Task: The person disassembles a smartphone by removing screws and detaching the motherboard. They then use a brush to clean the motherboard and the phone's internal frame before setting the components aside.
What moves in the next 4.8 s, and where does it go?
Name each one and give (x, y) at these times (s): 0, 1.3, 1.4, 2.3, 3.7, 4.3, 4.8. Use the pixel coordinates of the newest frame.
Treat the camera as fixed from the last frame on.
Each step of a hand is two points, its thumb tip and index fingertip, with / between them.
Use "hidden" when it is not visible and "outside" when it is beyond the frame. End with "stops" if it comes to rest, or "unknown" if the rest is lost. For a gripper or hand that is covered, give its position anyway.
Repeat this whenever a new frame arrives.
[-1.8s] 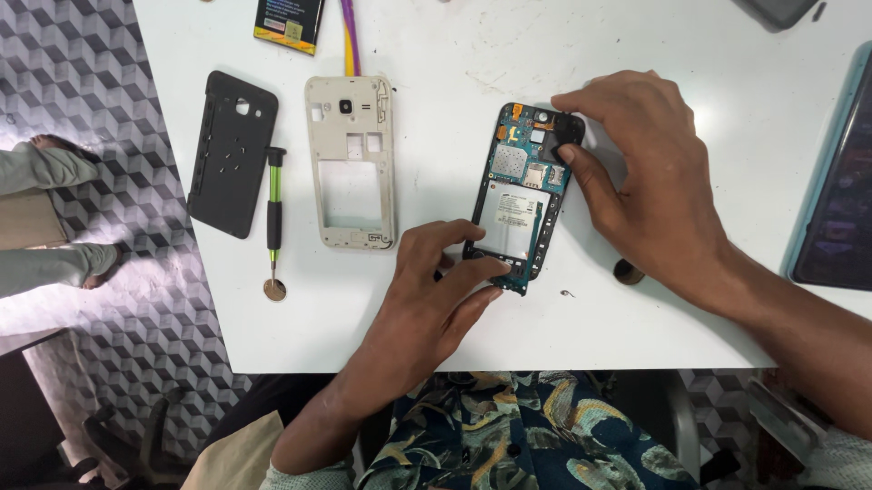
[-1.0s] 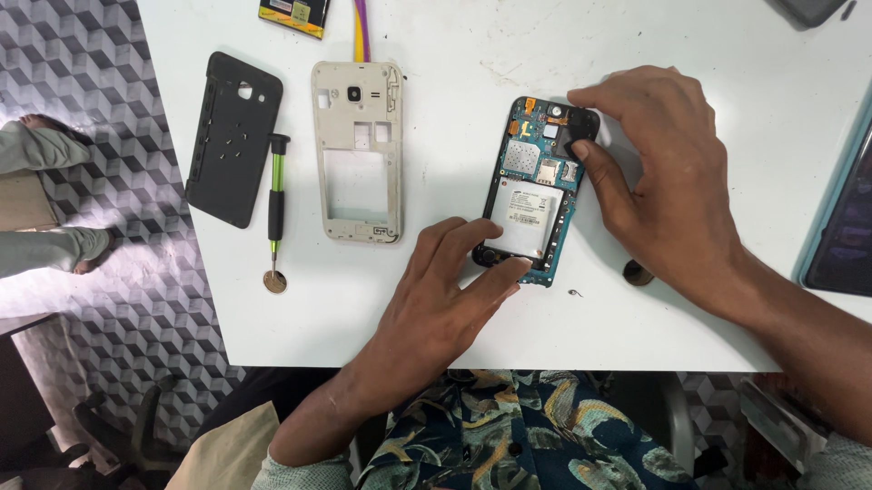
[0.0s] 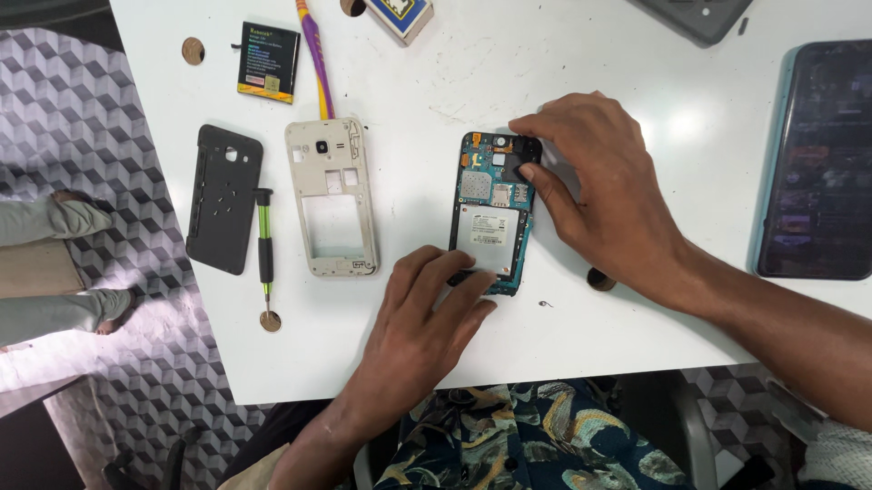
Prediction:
teal phone motherboard: (496, 176) (504, 182) (504, 182) (421, 130) (412, 122) (444, 150) (498, 195)
left hand: (488, 317)/(485, 277) (474, 226)/(491, 175) (480, 218)/(490, 176) (393, 145)/(415, 128) (389, 146)/(376, 127) (420, 185)/(416, 174) (497, 229)/(485, 225)
right hand: (526, 176)/(516, 130) (540, 161)/(518, 120) (542, 162)/(521, 122) (532, 169)/(520, 129) (528, 174)/(515, 133) (531, 170)/(518, 126) (552, 147)/(529, 112)

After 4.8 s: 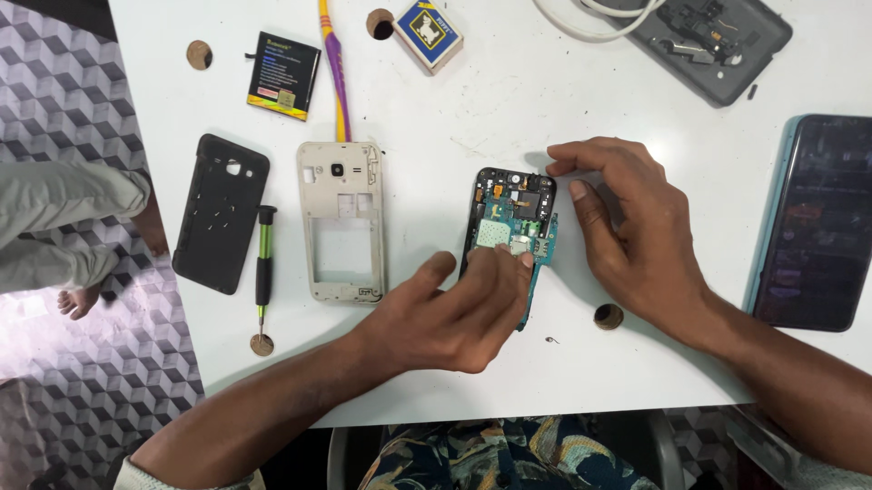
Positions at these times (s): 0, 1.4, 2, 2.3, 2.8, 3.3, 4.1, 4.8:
teal phone motherboard: (515, 231) (417, 139) (443, 138) stops
black phone chassis: (510, 242) (510, 242) (501, 252) (495, 258) (496, 257) (500, 257) (498, 260) (495, 266)
left hand: (516, 267)/(504, 262) (425, 186)/(406, 132) (463, 224)/(427, 152) (455, 229)/(424, 158) (410, 206)/(400, 174) (467, 249)/(463, 209) (481, 260)/(462, 210) (467, 252)/(462, 203)
right hand: (574, 191)/(557, 156) (577, 191)/(563, 157) (557, 214)/(539, 175) (548, 213)/(536, 179) (543, 209)/(536, 174) (542, 209)/(538, 178) (536, 208)/(527, 173) (536, 214)/(534, 186)

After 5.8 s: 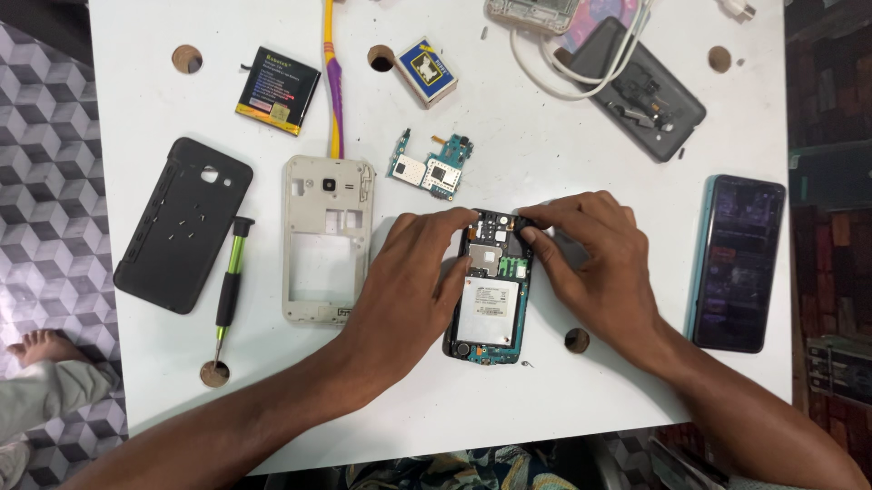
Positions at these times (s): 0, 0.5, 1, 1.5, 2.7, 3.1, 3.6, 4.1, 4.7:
right hand: (526, 240)/(523, 215) (529, 235)/(526, 214) (528, 236)/(526, 215) (527, 236)/(528, 215) (537, 239)/(535, 214) (541, 238)/(537, 213) (535, 238)/(534, 211) (547, 230)/(542, 213) (573, 212)/(570, 202)

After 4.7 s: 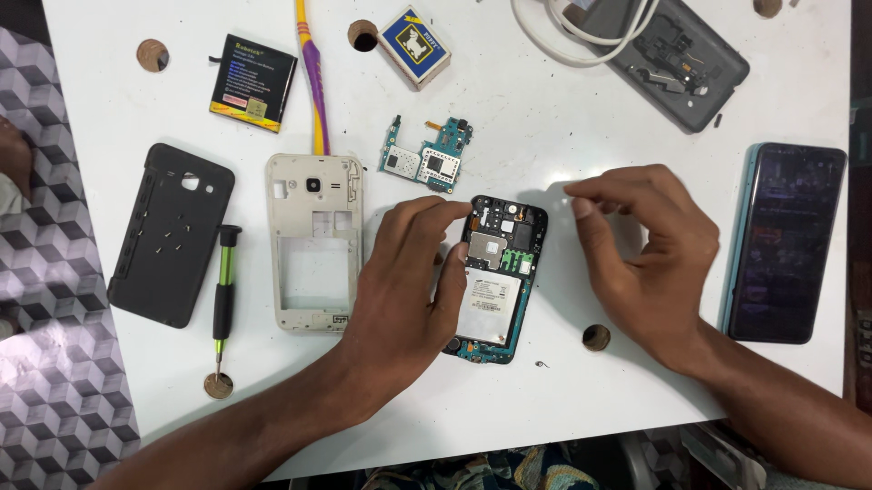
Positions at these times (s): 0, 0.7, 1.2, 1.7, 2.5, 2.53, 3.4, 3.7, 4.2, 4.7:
yellow and purple toothbrush: (311, 56) (311, 56) (311, 56) (311, 56) (311, 56) (311, 56) outside outside (233, 204) (314, 252)
black phone chassis: (496, 280) (472, 279) (472, 279) (472, 279) (472, 279) (472, 279) (472, 279) (472, 279) (472, 279) (471, 263)
left hand: (460, 256)/(461, 211) (490, 449)/(479, 441) (494, 459)/(531, 434) (499, 457)/(472, 439) (268, 179)/(241, 200) (264, 158)/(239, 172) (264, 25)/(245, 57) outside (251, 249)/(219, 191) (301, 294)/(316, 276)
right hand: (578, 202)/(575, 192) (545, 277)/(546, 283) (543, 279)/(546, 288) (560, 291)/(562, 296) (511, 299)/(529, 312) (512, 299)/(533, 314) (522, 329)/(545, 335) (525, 317)/(549, 329) (523, 213)/(542, 159) (509, 231)/(512, 195)

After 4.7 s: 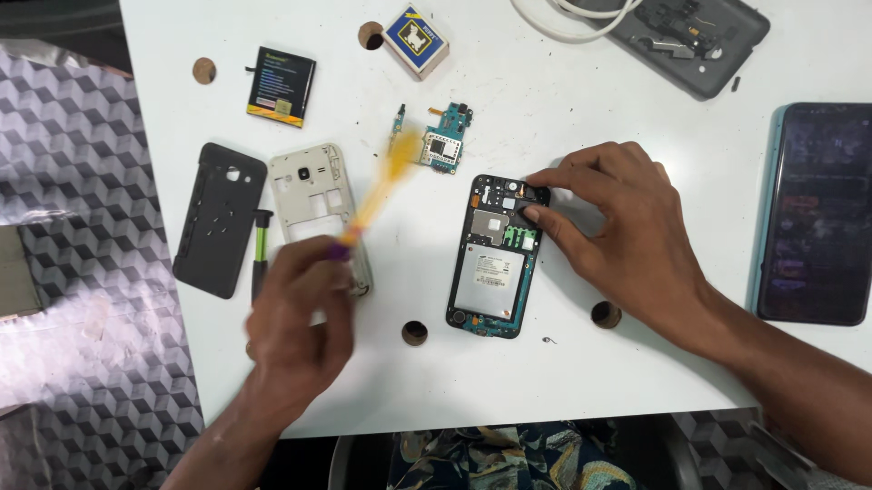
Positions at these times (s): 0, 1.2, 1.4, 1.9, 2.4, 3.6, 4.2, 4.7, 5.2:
teal phone motherboard: (435, 140) (435, 140) (435, 140) (439, 155) (597, 157) (578, 213) (573, 218) (571, 221) (567, 226)
yellow and purple toothbrush: (347, 241) (272, 265) (272, 263) (272, 239) (263, 247) (406, 312) (414, 308) (438, 313) (437, 313)
black phone chassis: (497, 256) (505, 274) stops
left hand: (335, 276)/(343, 259) (288, 278)/(255, 247) (290, 279)/(256, 236) (291, 250)/(263, 221) (295, 252)/(272, 233) (421, 305)/(420, 258) (431, 307)/(426, 262) (448, 319)/(453, 279) (450, 327)/(454, 285)
right hand: (532, 223)/(535, 187) (490, 262)/(484, 186) (445, 236)/(434, 152) (453, 194)/(445, 143) (633, 168)/(566, 131) (567, 252)/(548, 160) (563, 244)/(540, 175) (561, 246)/(538, 181) (557, 252)/(535, 196)

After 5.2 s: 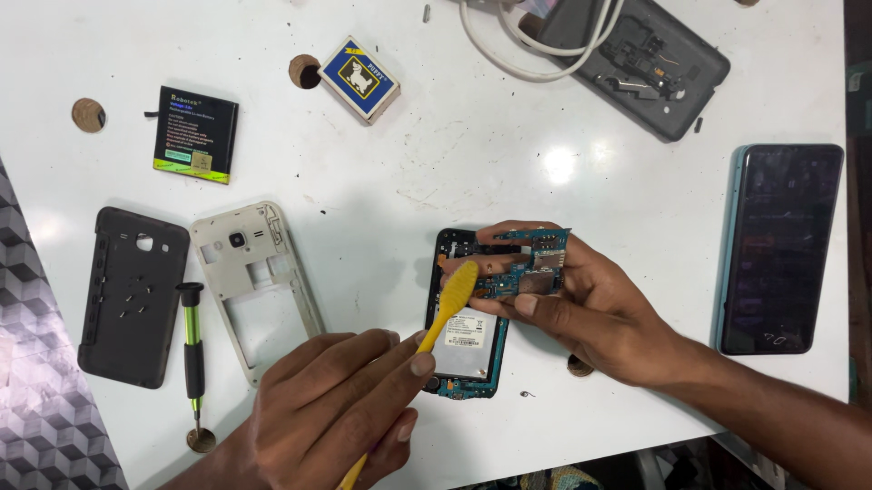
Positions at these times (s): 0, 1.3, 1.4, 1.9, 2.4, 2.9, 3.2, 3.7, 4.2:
teal phone motherboard: (529, 268) (491, 378) (494, 375) (498, 373) (483, 391) (518, 268) (534, 271) (542, 284) (538, 281)
yellow and purple toothbrush: (403, 381) (417, 400) (420, 403) (412, 411) (397, 417) (423, 420) (426, 411) (446, 410) (452, 418)
left hand: (419, 395)/(420, 352) (455, 404)/(467, 389) (447, 409)/(461, 392) (449, 415)/(452, 396) (436, 409)/(441, 396) (438, 412)/(434, 384) (442, 403)/(441, 375) (453, 410)/(465, 382) (446, 428)/(459, 386)
right hand: (521, 297)/(491, 231) (496, 345)/(486, 343) (515, 342)/(490, 343) (505, 353)/(492, 325) (485, 369)/(469, 333) (596, 229)/(489, 217) (601, 236)/(521, 219) (595, 253)/(535, 231) (594, 251)/(529, 227)

